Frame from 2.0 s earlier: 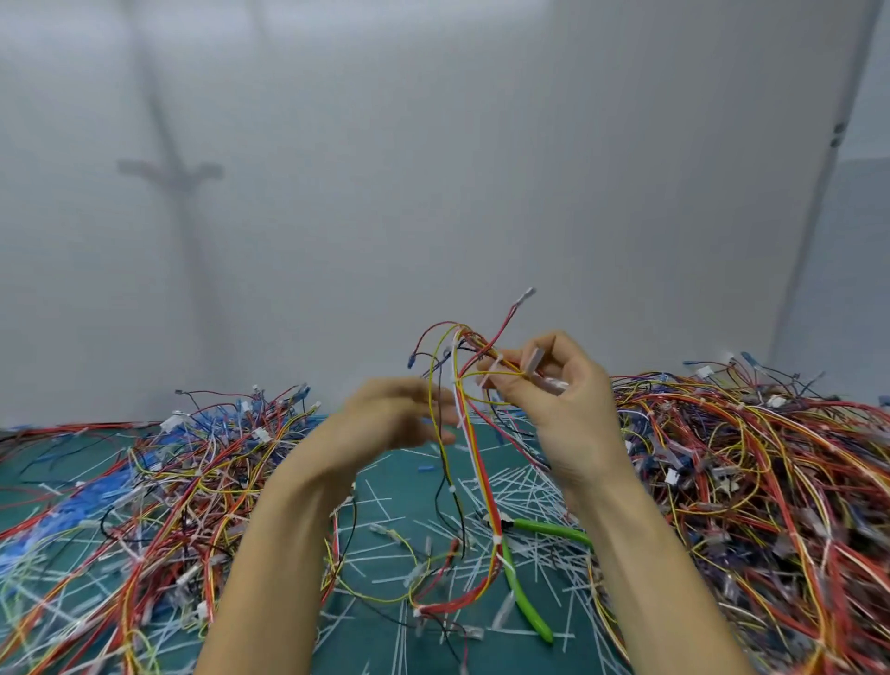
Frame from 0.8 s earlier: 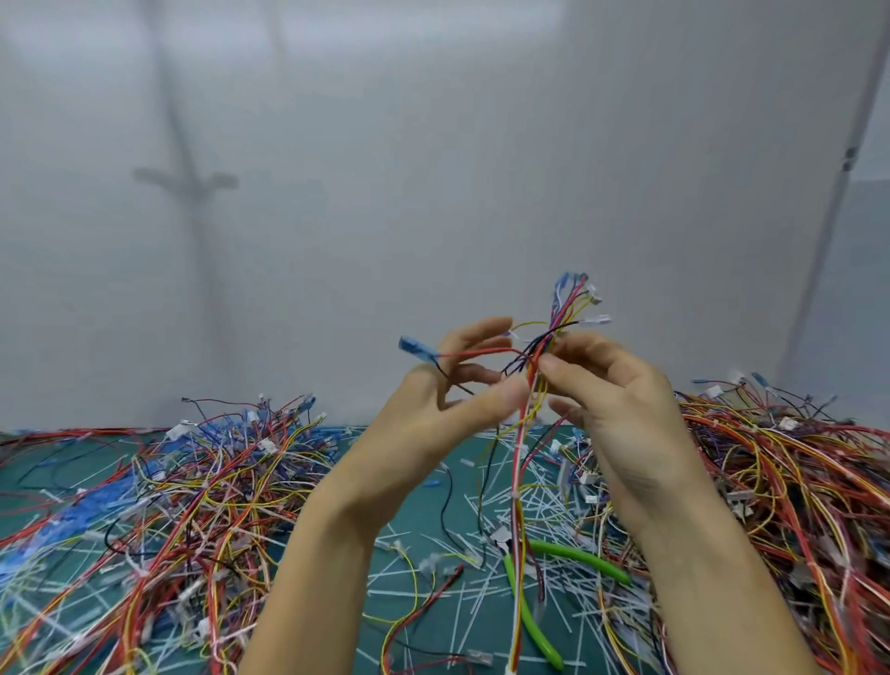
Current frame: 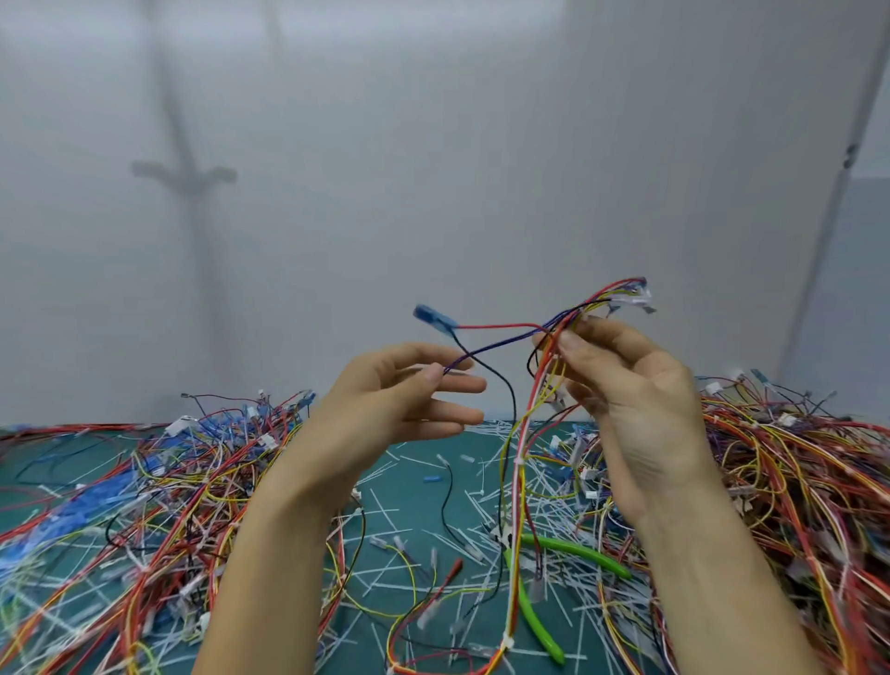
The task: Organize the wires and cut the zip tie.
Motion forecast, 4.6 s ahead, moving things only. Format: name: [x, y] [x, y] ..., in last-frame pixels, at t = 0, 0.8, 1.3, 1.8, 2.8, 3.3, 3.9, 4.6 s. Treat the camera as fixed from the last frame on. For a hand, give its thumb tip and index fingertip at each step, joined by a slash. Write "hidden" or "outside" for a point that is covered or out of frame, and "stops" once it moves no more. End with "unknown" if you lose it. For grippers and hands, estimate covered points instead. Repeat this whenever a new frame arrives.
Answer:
multicolored wire harness: [528, 411] [483, 404] [452, 395] [422, 391] [396, 387] [407, 384] [404, 363] [407, 368]
green-handled wire cutters: [537, 571] [537, 571] [537, 571] [537, 571] [529, 572] [514, 433] [557, 448] [526, 401]
left hand: [439, 367]/[465, 365] [498, 401]/[503, 386] [447, 372]/[464, 368] [451, 397]/[460, 378] [442, 361]/[404, 361] [437, 371]/[431, 358] [432, 341]/[424, 333] [446, 346]/[432, 332]
right hand: [559, 338]/[568, 321] [550, 339]/[514, 321] [539, 350]/[534, 353] [509, 361]/[484, 357] [545, 520]/[533, 513] [515, 420]/[512, 406] [516, 447]/[580, 434] [493, 400]/[510, 425]

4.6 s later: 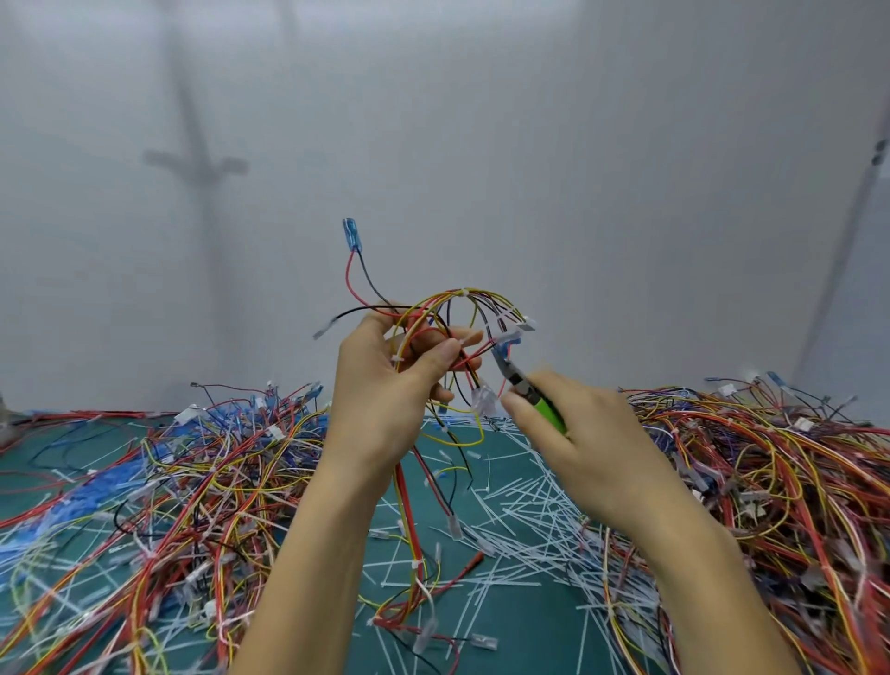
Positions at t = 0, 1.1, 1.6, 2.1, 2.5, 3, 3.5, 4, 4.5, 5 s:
multicolored wire harness: [414, 362] [433, 369] [436, 372] [422, 377] [413, 376] [423, 380] [510, 414] [548, 420] [553, 407] [573, 399]
green-handled wire cutters: [535, 398] [533, 408] [536, 408] [536, 419] [585, 539] [552, 568] [549, 556] stops
left hand: [454, 340]/[440, 326] [474, 352]/[463, 334] [479, 355]/[463, 336] [456, 358]/[449, 342] [443, 358]/[438, 338] [449, 362]/[446, 351] [502, 422]/[501, 426] [475, 417]/[507, 405] [509, 372]/[516, 381] [471, 332]/[466, 334]
right hand: [501, 396]/[518, 422] [500, 395]/[522, 436] [504, 399]/[531, 444] [512, 407]/[535, 453] [533, 516]/[549, 490] [495, 489]/[512, 480] [551, 350]/[533, 389] [555, 367]/[542, 380] [554, 349]/[536, 338] [584, 341]/[565, 329]

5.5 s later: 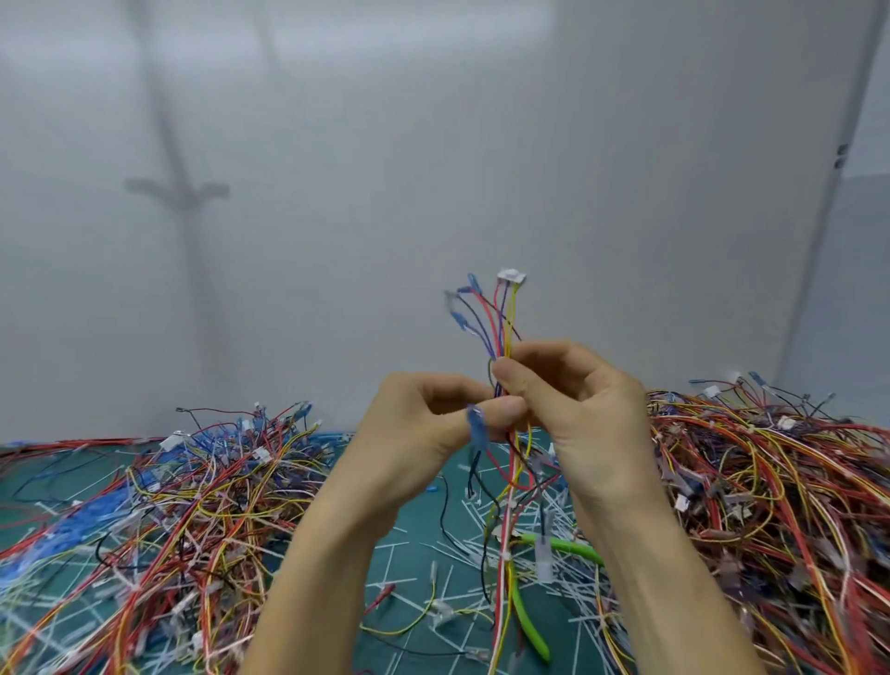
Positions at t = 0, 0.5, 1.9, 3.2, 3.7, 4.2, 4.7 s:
multicolored wire harness: [512, 425] [424, 401] [443, 394] [405, 367] [433, 350] [447, 343] [441, 361]
left hand: [520, 401]/[515, 410] [415, 355]/[427, 355] [451, 358]/[434, 309] unknown
right hand: [496, 364]/[503, 362] [497, 392]/[489, 381] [450, 423]/[468, 404] [452, 498]/[439, 458] [497, 374]/[484, 370] [529, 358]/[507, 357] [525, 373]/[501, 375]

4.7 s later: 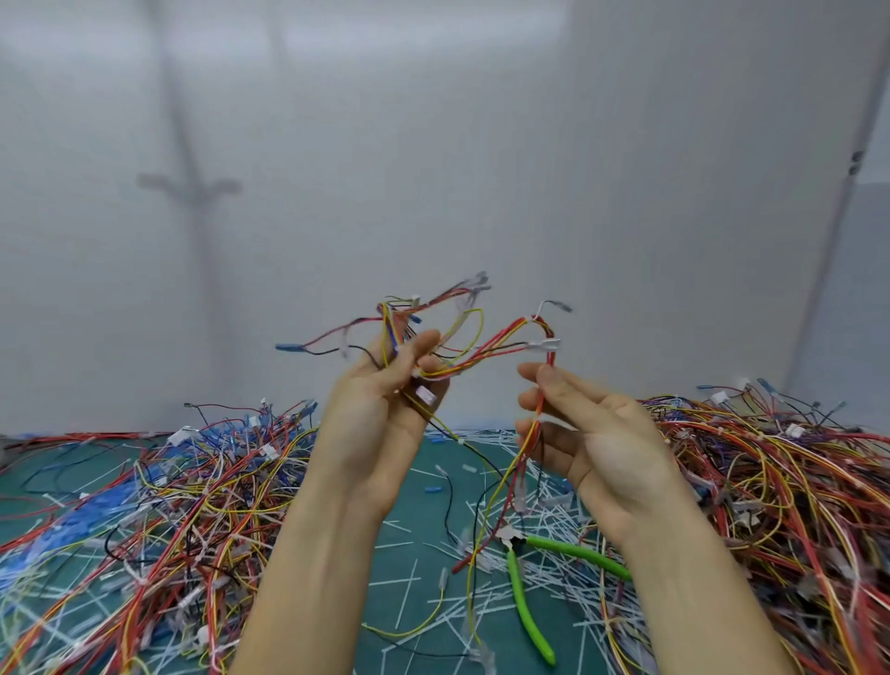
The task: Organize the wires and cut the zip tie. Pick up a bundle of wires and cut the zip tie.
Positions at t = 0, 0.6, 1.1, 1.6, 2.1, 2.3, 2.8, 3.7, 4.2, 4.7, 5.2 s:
multicolored wire harness: [452, 362] [401, 373] [467, 356] [606, 316] [705, 400] [719, 436] hidden hidden hidden hidden hidden
multicolored wire harness: hidden hidden hidden hidden hidden hidden hidden hidden hidden [306, 495] [376, 452]
left hand: [427, 348]/[428, 321] [380, 339]/[379, 303] [460, 324]/[453, 278] [572, 409]/[559, 332] [515, 396]/[526, 377] [493, 385]/[505, 372] [384, 416]/[370, 418] [365, 458]/[328, 460] [350, 465]/[329, 490] [311, 465]/[308, 463] [408, 437]/[393, 424]
right hand: [535, 375]/[512, 377] [554, 377]/[570, 311] [484, 363]/[470, 374] [621, 292]/[612, 298] [708, 376]/[734, 370] [602, 407]/[627, 361] [435, 450]/[432, 444] [418, 441]/[414, 428] [422, 450]/[418, 442] [422, 452]/[417, 450] [405, 415]/[394, 451]

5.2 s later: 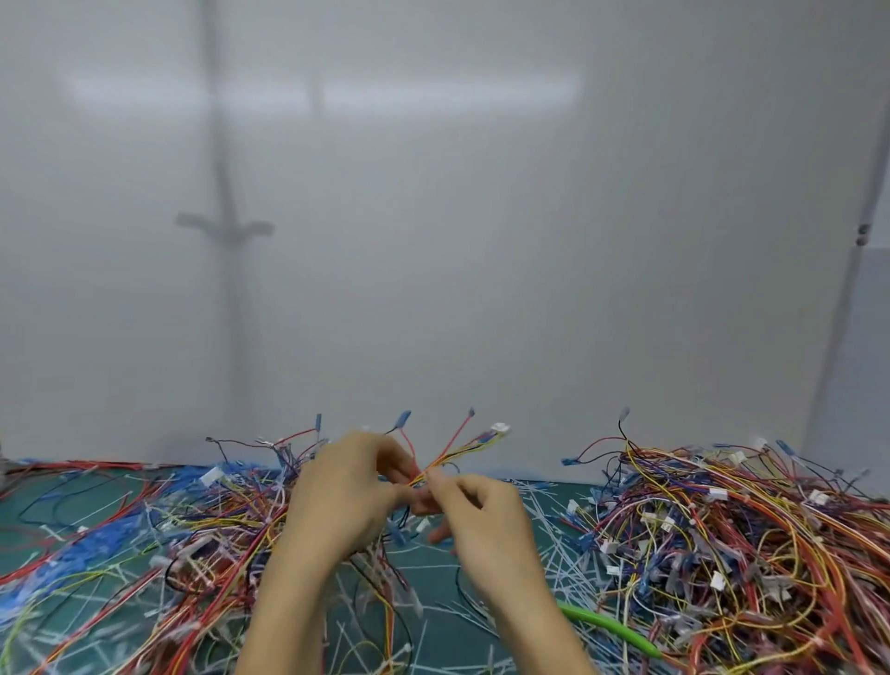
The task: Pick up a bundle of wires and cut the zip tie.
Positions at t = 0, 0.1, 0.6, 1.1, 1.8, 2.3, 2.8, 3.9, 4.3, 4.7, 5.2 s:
multicolored wire harness: [396, 501] [411, 501] [454, 496] [504, 468] [480, 473] [490, 456] [531, 456] [438, 609] [442, 604] [458, 559] [498, 558]
multicolored wire harness: hidden hidden hidden hidden hidden hidden hidden hidden [379, 610] [363, 579] [325, 508]
left hand: [429, 486]/[415, 473] [450, 490]/[437, 472] [416, 463]/[426, 450] [297, 503]/[322, 465] [481, 500]/[491, 499] [469, 435]/[478, 393] [397, 527]/[400, 523] [420, 513]/[419, 503] [396, 596]/[377, 551] [386, 570]/[353, 487] [330, 481]/[333, 462]
right hand: [428, 464]/[415, 501] [434, 459]/[433, 491] [484, 433]/[472, 441] [556, 406]/[534, 407] [509, 406]/[478, 394] [538, 393]/[515, 389] [587, 387]/[569, 383] [425, 600]/[461, 588] [428, 583]/[459, 607] [452, 507]/[478, 468] [489, 502]/[485, 509]

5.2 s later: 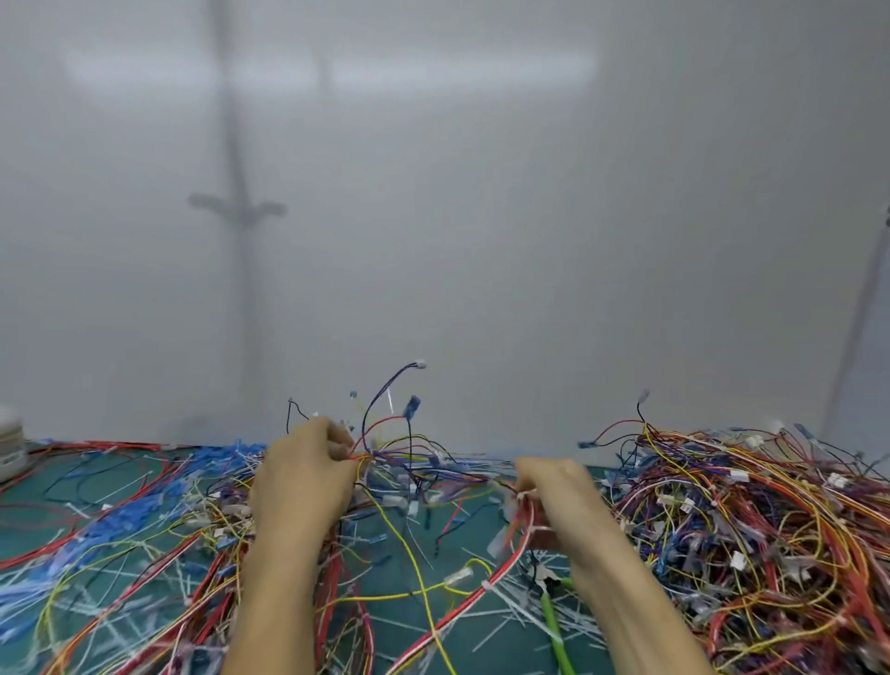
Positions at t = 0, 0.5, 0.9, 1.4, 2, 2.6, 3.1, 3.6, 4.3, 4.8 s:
multicolored wire harness: [520, 536] [507, 565] [528, 529] [531, 521] [537, 517] [585, 503] [566, 492] [649, 471] [666, 464] [554, 448]
multicolored wire harness: [348, 487] [390, 466] [410, 532] [431, 541] [422, 537] [253, 527] hidden hidden hidden hidden
left hand: [352, 461]/[354, 442] [422, 427]/[414, 423] [411, 501]/[408, 498] [477, 465]/[461, 488] [441, 489]/[437, 437] [258, 468]/[277, 425] [419, 473]/[432, 409] [306, 498]/[332, 443] [358, 518]/[383, 458] [567, 527]/[558, 529]
right hand: [511, 482]/[507, 489] [465, 490]/[464, 532] [508, 458]/[509, 466] [508, 434]/[517, 445] [529, 437]/[543, 446] [595, 384]/[601, 405] [577, 378]/[571, 390] [695, 363]/[690, 377] [718, 349]/[717, 363] [567, 394]/[597, 331]

